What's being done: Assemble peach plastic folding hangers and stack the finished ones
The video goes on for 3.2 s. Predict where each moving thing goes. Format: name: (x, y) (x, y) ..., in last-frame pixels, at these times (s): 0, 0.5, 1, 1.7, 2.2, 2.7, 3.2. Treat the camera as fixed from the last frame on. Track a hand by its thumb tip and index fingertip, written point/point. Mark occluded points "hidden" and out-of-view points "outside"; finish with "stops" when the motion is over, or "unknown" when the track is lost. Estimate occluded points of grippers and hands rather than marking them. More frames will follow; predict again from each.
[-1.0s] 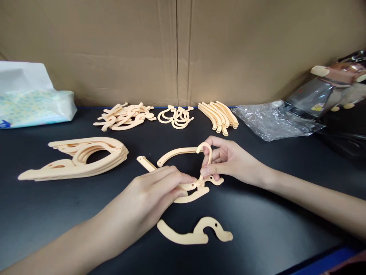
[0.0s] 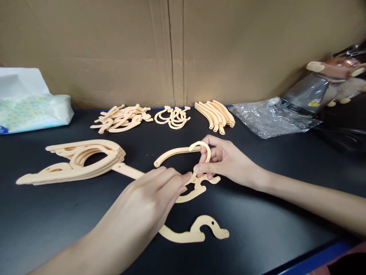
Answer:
peach plastic hanger hook: (209, 155) (168, 136) (156, 127) (168, 138) (165, 142) (169, 143) (174, 143)
peach curved hanger arm: (150, 180) (152, 169) (146, 159) (150, 173) (135, 192) (134, 195) (136, 197)
peach curved hanger arm: (177, 150) (187, 150) (190, 157) (190, 172) stops
left hand: (177, 189)/(191, 184) (165, 169)/(161, 159) (161, 157)/(156, 151) (171, 166)/(163, 166) (161, 162)/(162, 172) (166, 161)/(173, 168) (169, 164)/(176, 169)
right hand: (190, 175)/(201, 156) (203, 149)/(199, 142) (209, 138)/(213, 150) (196, 168)/(195, 163) (197, 170)/(196, 168) stops

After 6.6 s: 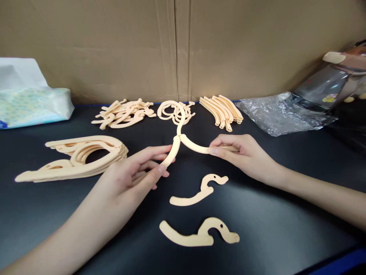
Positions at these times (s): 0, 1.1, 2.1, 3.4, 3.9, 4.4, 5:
peach plastic hanger hook: (183, 116) (183, 124) (196, 122) (206, 122) (213, 126) stops
peach curved hanger arm: (168, 159) (169, 159) (167, 160) (187, 162) (197, 161) stops
peach curved hanger arm: (205, 150) (209, 148) (209, 151) (226, 149) (235, 149) (227, 146) (227, 146)
peach notched hanger end piece: (204, 192) (204, 192) (204, 192) (204, 192) (204, 192) (199, 192) (197, 207)
left hand: (169, 164)/(173, 149) (155, 169)/(173, 157) (160, 166)/(174, 153) (169, 175)/(175, 169) (179, 198)/(180, 191) (178, 199)/(177, 208) (195, 211)/(200, 206)
right hand: (209, 152)/(213, 156) (212, 151)/(215, 149) (211, 155)/(215, 153) (224, 154)/(241, 151) (231, 154)/(238, 146) (220, 180)/(223, 180) (203, 197)/(213, 210)

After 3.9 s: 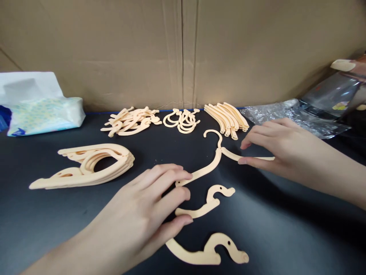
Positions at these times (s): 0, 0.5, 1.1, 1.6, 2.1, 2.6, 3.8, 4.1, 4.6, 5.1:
peach plastic hanger hook: (220, 135) (220, 136) (220, 136) (219, 136) (222, 138) (218, 138) (217, 137) (215, 141) (213, 146) (216, 142)
peach curved hanger arm: (203, 171) (203, 171) (203, 171) (200, 173) (200, 173) (198, 177) (199, 181) (199, 181) (197, 183) (199, 184)
peach curved hanger arm: (242, 159) (234, 156) (234, 156) (272, 160) (264, 160) (258, 157) (242, 144) (243, 146) (243, 148) (244, 144)
peach notched hanger end piece: (210, 203) (206, 204) (204, 222) (158, 193) (159, 190) (159, 191) (168, 193) (170, 192) (150, 182) (130, 171)
left hand: (185, 210)/(186, 203) (184, 212)/(183, 221) (202, 227)/(207, 221) (164, 192)/(165, 198) (172, 192)/(159, 198) (176, 190)/(161, 196) (176, 193)/(163, 203) (177, 193)/(162, 206) (177, 196)/(159, 207) (167, 193)/(173, 197)
right hand: (238, 164)/(245, 155) (227, 192)/(229, 191) (210, 212)/(221, 226) (217, 172)/(208, 162) (215, 170)/(210, 172) (216, 173)/(211, 175) (215, 175)/(210, 178) (215, 177)/(210, 179) (216, 179)/(209, 180) (219, 179)/(212, 173)

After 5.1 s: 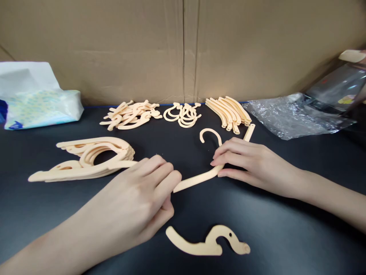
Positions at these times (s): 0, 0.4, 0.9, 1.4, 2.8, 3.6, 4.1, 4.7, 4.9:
peach plastic hanger hook: (218, 135) (219, 132) (212, 140) (194, 157) (174, 158) (169, 155) (164, 153) stops
peach curved hanger arm: (200, 178) (202, 173) (192, 175) (177, 174) (150, 156) (145, 152) (140, 151) stops
peach curved hanger arm: (247, 137) (234, 149) (218, 163) (233, 158) (206, 188) (195, 203) (188, 196) (185, 183) (185, 183)
peach notched hanger end piece: (130, 163) (180, 160) (175, 160) (171, 160) (157, 153) (152, 148) (148, 148) (149, 145) (149, 145)
peach notched hanger end piece: (210, 246) (210, 246) (210, 246) (210, 246) (241, 188) (235, 165) (234, 171) stops
left hand: (168, 186)/(175, 190) (167, 179)/(187, 177) (176, 185)/(189, 170) (162, 166)/(176, 155) (183, 198)/(192, 190) (186, 203)/(176, 191) (183, 193)/(175, 179) (178, 189)/(174, 184) (178, 190)/(176, 183)
right hand: (221, 172)/(214, 167) (223, 161)/(213, 154) (223, 164)/(206, 161) (223, 180)/(201, 183) (243, 162)/(245, 177) (229, 165)/(234, 168) (226, 182)/(229, 173) stops

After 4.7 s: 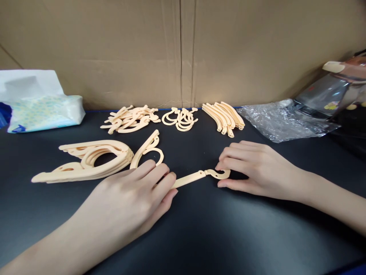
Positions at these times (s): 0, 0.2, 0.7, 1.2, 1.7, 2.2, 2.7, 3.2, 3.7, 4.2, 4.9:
peach plastic hanger hook: (161, 154) (161, 153) (161, 153) (161, 152) (161, 152) (165, 148) (164, 147) (164, 147) (165, 147) (165, 148) (177, 147)
peach curved hanger arm: (180, 182) (180, 182) (180, 181) (181, 182) (191, 178) (189, 175) (192, 176) (195, 177) (198, 178) (195, 178) (198, 184)
peach notched hanger end piece: (148, 147) (148, 147) (148, 147) (148, 147) (148, 147) (151, 142) (150, 141) (150, 139) (149, 139) (148, 140) (151, 143)
peach notched hanger end piece: (227, 173) (227, 173) (227, 174) (227, 172) (228, 171) (226, 168) (226, 168) (227, 168) (224, 174) (222, 178) (213, 162)
left hand: (175, 188)/(171, 185) (175, 189)/(173, 184) (175, 188)/(175, 184) (176, 183)/(174, 177) (198, 179)/(195, 174) (196, 175)/(196, 179) (198, 177)/(205, 166) (197, 180)/(208, 174) (198, 180)/(206, 182) (201, 181)/(209, 180) (193, 186)/(207, 185)
right hand: (220, 182)/(222, 175) (220, 183)/(223, 175) (219, 184)/(222, 175) (240, 162)/(246, 179) (218, 183)/(214, 164) (220, 172)/(224, 175) (216, 176)/(215, 178) (217, 179)/(214, 180) (216, 185)/(214, 186) (219, 182)/(216, 183) (233, 165)/(218, 176)

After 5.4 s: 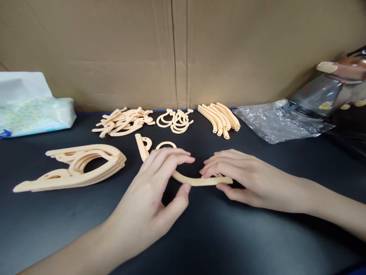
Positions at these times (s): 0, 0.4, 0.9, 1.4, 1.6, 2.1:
peach plastic hanger hook: (172, 144) (191, 164) (195, 165) (199, 161) (199, 160) (199, 166)
peach curved hanger arm: (143, 153) (171, 189) (181, 186) (186, 183) (190, 184) (192, 192)
peach curved hanger arm: (197, 182) (212, 171) (214, 157) (207, 155) (201, 157) (200, 162)
peach notched hanger end piece: (147, 148) (162, 180) (173, 175) (178, 171) (181, 173) (181, 184)
peach notched hanger end piece: (217, 175) (210, 155) (207, 150) (195, 149) (186, 156) hidden
left hand: (184, 180)/(195, 164) (162, 178)/(187, 159) (169, 181)/(193, 161) (173, 177)/(187, 158) (175, 178)/(188, 159) (188, 194)/(199, 158)
right hand: (221, 183)/(204, 181) (221, 158)/(211, 157) (213, 204)/(201, 180) (212, 182)/(207, 160) (209, 196)/(200, 164) (214, 191)/(197, 161)

